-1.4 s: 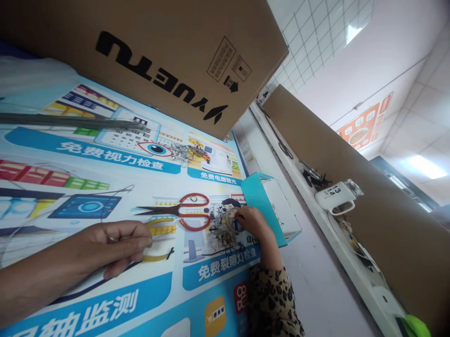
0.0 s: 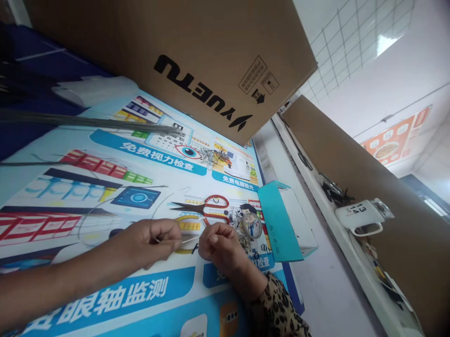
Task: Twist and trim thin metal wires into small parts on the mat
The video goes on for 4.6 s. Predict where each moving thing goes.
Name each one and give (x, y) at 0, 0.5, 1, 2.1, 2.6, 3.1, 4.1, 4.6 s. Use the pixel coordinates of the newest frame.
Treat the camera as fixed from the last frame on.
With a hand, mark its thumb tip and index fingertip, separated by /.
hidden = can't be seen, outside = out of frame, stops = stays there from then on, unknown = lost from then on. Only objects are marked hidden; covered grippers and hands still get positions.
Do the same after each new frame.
right hand: (209, 237)/(209, 245) (206, 239)/(206, 243) (206, 237)/(207, 243) (206, 244)/(202, 243) (257, 219)/(253, 221) (252, 221)/(251, 226) (211, 234)/(213, 243) (205, 234)/(206, 243)

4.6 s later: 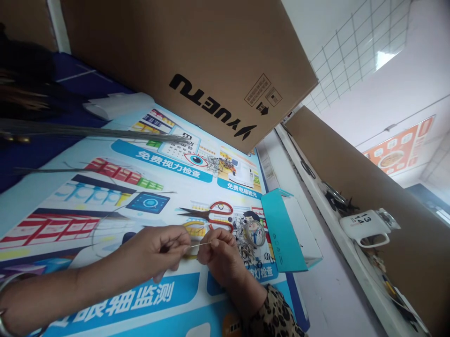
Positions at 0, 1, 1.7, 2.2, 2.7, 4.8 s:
thin metal wire: (197, 245) (195, 241) (194, 240) (196, 239) (195, 246) (175, 227)
left hand: (188, 249)/(181, 253) (181, 254)/(179, 253) (185, 253)/(178, 257) unknown
right hand: (211, 239)/(212, 248) (208, 239)/(211, 245) (212, 238)/(207, 246) (211, 239)/(209, 244) (204, 242)/(204, 249) (200, 230)/(189, 243)

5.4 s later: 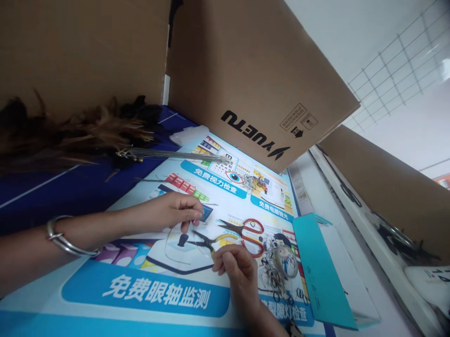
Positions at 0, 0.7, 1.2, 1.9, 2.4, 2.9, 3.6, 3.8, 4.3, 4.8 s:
thin metal wire: (204, 236) (169, 233) (179, 228) (184, 234) (179, 244) (191, 223) (222, 219) (238, 204) (235, 211) (233, 237)
left hand: (206, 215)/(198, 223) (180, 201)/(170, 203) (172, 206)/(167, 210) (187, 209)/(183, 217) (185, 216)/(187, 222) (191, 200)/(188, 203) (220, 206)/(216, 206) (223, 207)/(220, 207) (226, 210)/(221, 212) (235, 242)/(229, 245)
right hand: (225, 252)/(215, 258) (181, 267)/(184, 263) (197, 262)/(194, 264) (199, 258)/(197, 262) (196, 260)/(196, 262) (200, 256)/(198, 254) (223, 251)/(219, 245) (225, 252)/(223, 240) (233, 242)/(227, 248) (236, 243)/(234, 254)

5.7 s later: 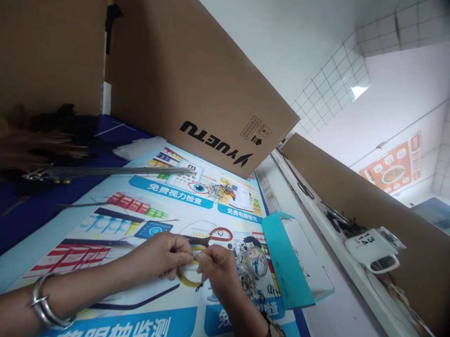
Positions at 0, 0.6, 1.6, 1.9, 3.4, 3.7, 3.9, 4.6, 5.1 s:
thin metal wire: (193, 225) (194, 221) (183, 225) (182, 225) stops
left hand: (194, 257)/(187, 265) (197, 254)/(189, 261) (194, 259)/(185, 268) (192, 257)/(186, 264) (185, 260)/(181, 263) (186, 259)/(180, 264) (187, 259)/(181, 265) stops
right hand: (196, 254)/(199, 268) (196, 253)/(198, 270) (254, 244)/(249, 249) (262, 253)/(258, 258) (264, 255)/(262, 254) (262, 252)/(261, 251) (259, 251)/(258, 254) (253, 252)/(254, 250) (256, 253)/(255, 256)

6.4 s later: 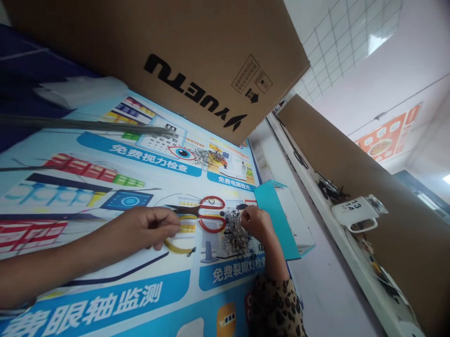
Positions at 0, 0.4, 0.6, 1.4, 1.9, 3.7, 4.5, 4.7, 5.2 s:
thin metal wire: (165, 198) (188, 239) (189, 239) (188, 237) (187, 239) (156, 206) stops
left hand: (181, 228)/(176, 235) (182, 242)/(171, 250) (180, 242)/(167, 250) (173, 243)/(160, 248) (172, 244)/(158, 248) (184, 234)/(178, 245) stops
right hand: (246, 217)/(244, 220) (203, 234)/(207, 239) (202, 234)/(206, 241) (197, 236)/(202, 241) (197, 235)/(200, 242) (252, 221)/(249, 222) (248, 215)/(246, 219) stops

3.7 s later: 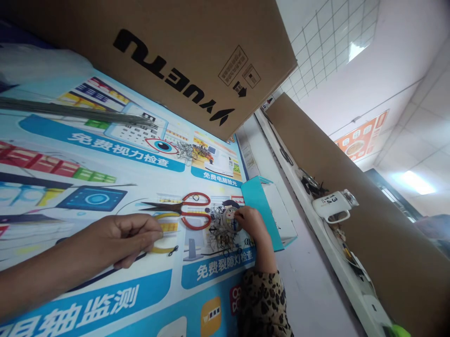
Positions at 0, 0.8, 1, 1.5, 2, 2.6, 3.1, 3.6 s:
thin metal wire: (130, 203) (132, 203) (132, 203) (132, 205) (135, 211) (166, 233) stops
left hand: (164, 232)/(158, 244) (165, 235)/(156, 246) (164, 235)/(158, 245) (164, 234)/(157, 245) (165, 237)/(154, 249) (163, 234)/(153, 244) (156, 239)/(141, 246) (151, 242)/(135, 248)
right hand: (238, 216)/(235, 218) (234, 210)/(232, 214) (234, 210)/(233, 214) (234, 210)/(232, 212) (189, 228)/(191, 236) (185, 228)/(182, 233) (179, 230)/(179, 237) (177, 232)/(176, 237)

